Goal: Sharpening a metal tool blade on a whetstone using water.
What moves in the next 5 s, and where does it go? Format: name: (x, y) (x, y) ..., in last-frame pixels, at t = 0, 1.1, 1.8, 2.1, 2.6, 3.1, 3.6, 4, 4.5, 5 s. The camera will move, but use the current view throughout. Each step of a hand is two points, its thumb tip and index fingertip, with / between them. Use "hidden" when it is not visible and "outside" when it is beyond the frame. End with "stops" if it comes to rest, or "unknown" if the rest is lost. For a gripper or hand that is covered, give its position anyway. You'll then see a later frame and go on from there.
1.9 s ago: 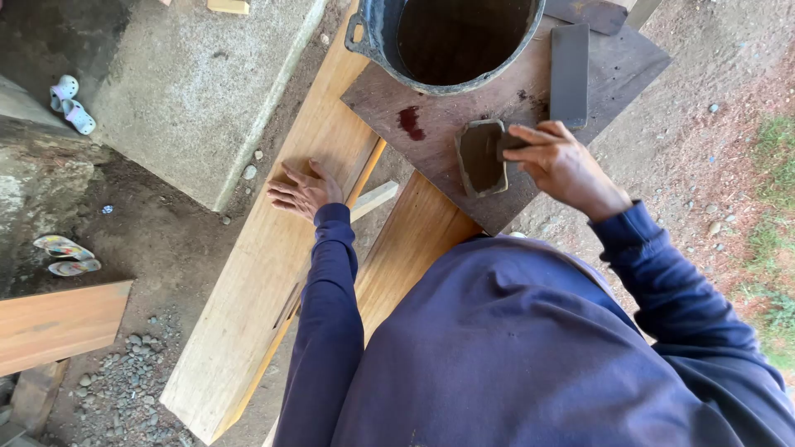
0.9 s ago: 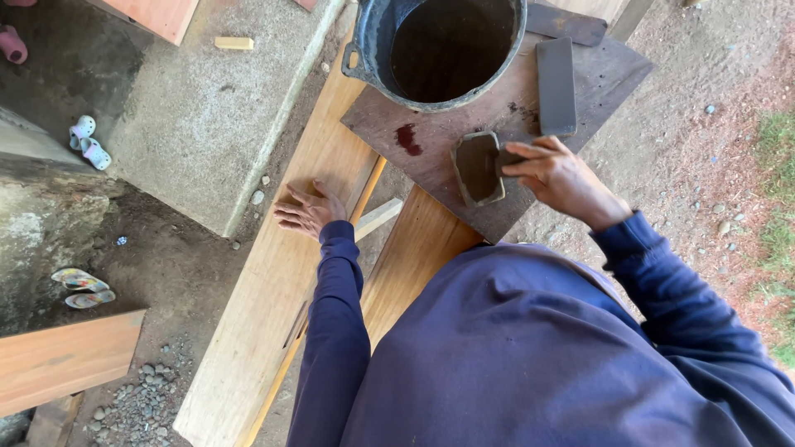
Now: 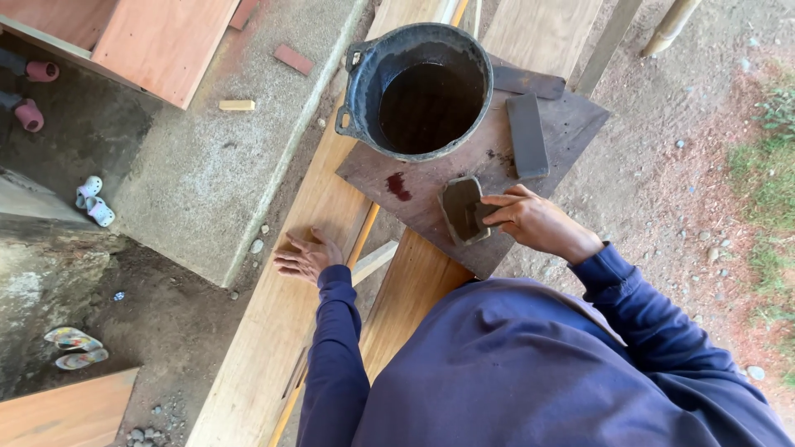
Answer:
flat metal plane blade: (487, 214) (480, 216) (476, 218) (476, 221) (483, 225) (481, 211) (482, 215) (487, 213) (474, 223) (476, 231)
right hand: (504, 231)/(487, 225) (492, 233)/(477, 224) (489, 237)/(475, 227) (489, 240)/(474, 231) (495, 245)/(478, 228) (493, 230)/(478, 211) (493, 235)/(480, 218) (498, 232)/(485, 215) (487, 242)/(472, 228) (491, 249)/(477, 236)

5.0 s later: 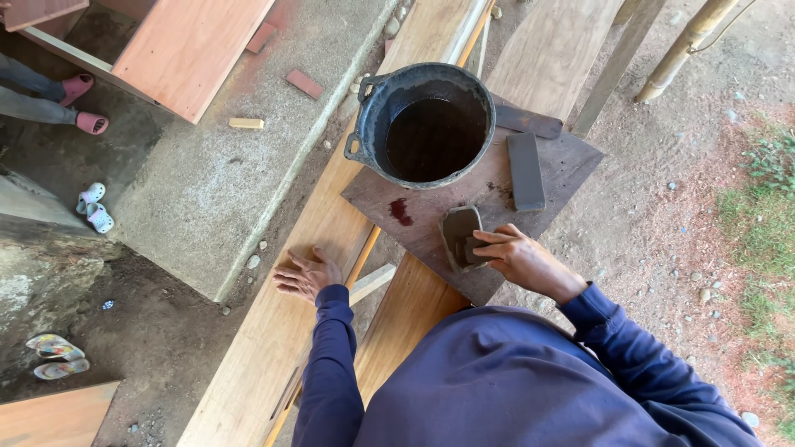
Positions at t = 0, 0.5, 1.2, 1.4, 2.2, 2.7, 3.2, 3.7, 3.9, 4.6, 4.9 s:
flat metal plane blade: (476, 250) (476, 242) (473, 246) (482, 234) (477, 232) (480, 234) (479, 234) (475, 231) (470, 252) (480, 236) (479, 234)
right hand: (489, 267)/(476, 254) (487, 261)/(477, 253) (486, 264)/(471, 252) (493, 253)/(479, 240) (488, 251)/(475, 238) (491, 253)/(478, 239) (492, 252)/(478, 239) (486, 248)/(474, 235) (487, 270)/(471, 257) (492, 256)/(479, 243) (492, 253)/(478, 239)

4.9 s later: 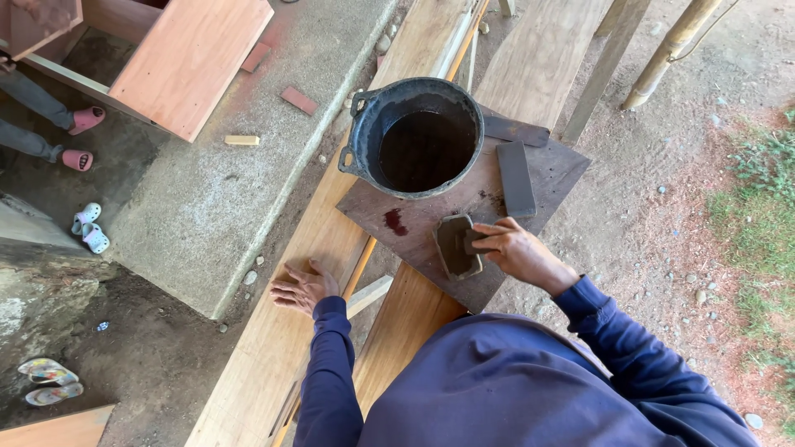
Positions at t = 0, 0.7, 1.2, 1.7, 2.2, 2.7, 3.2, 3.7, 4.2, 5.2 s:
flat metal plane blade: (475, 241) (472, 249) (478, 245) (473, 247) (465, 265) (461, 272) (467, 255) (470, 257) stops
right hand: (489, 260)/(474, 246) (484, 267)/(470, 255) (490, 264)/(477, 250) (483, 266)/(472, 252) (478, 283)/(464, 272) (473, 290)/(458, 280) (478, 274)/(466, 260) (482, 277)/(469, 263) stops

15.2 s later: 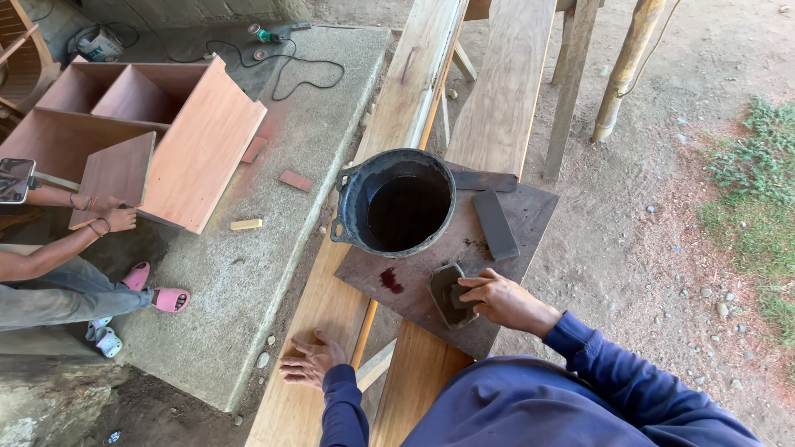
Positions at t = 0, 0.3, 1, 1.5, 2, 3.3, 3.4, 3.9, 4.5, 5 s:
flat metal plane blade: (462, 296) (468, 297) (473, 262) (409, 207) (429, 204) (421, 216) (417, 220) (445, 225) (476, 277) (474, 291)
right hand: (478, 312)/(463, 301) (485, 313)/(469, 302) (479, 278)/(465, 248) (417, 214)/(406, 203) (434, 210)/(429, 207) (427, 216)/(421, 212) (423, 226)/(416, 219) (462, 219)/(459, 218) (483, 283)/(477, 274) (484, 308)/(483, 300)

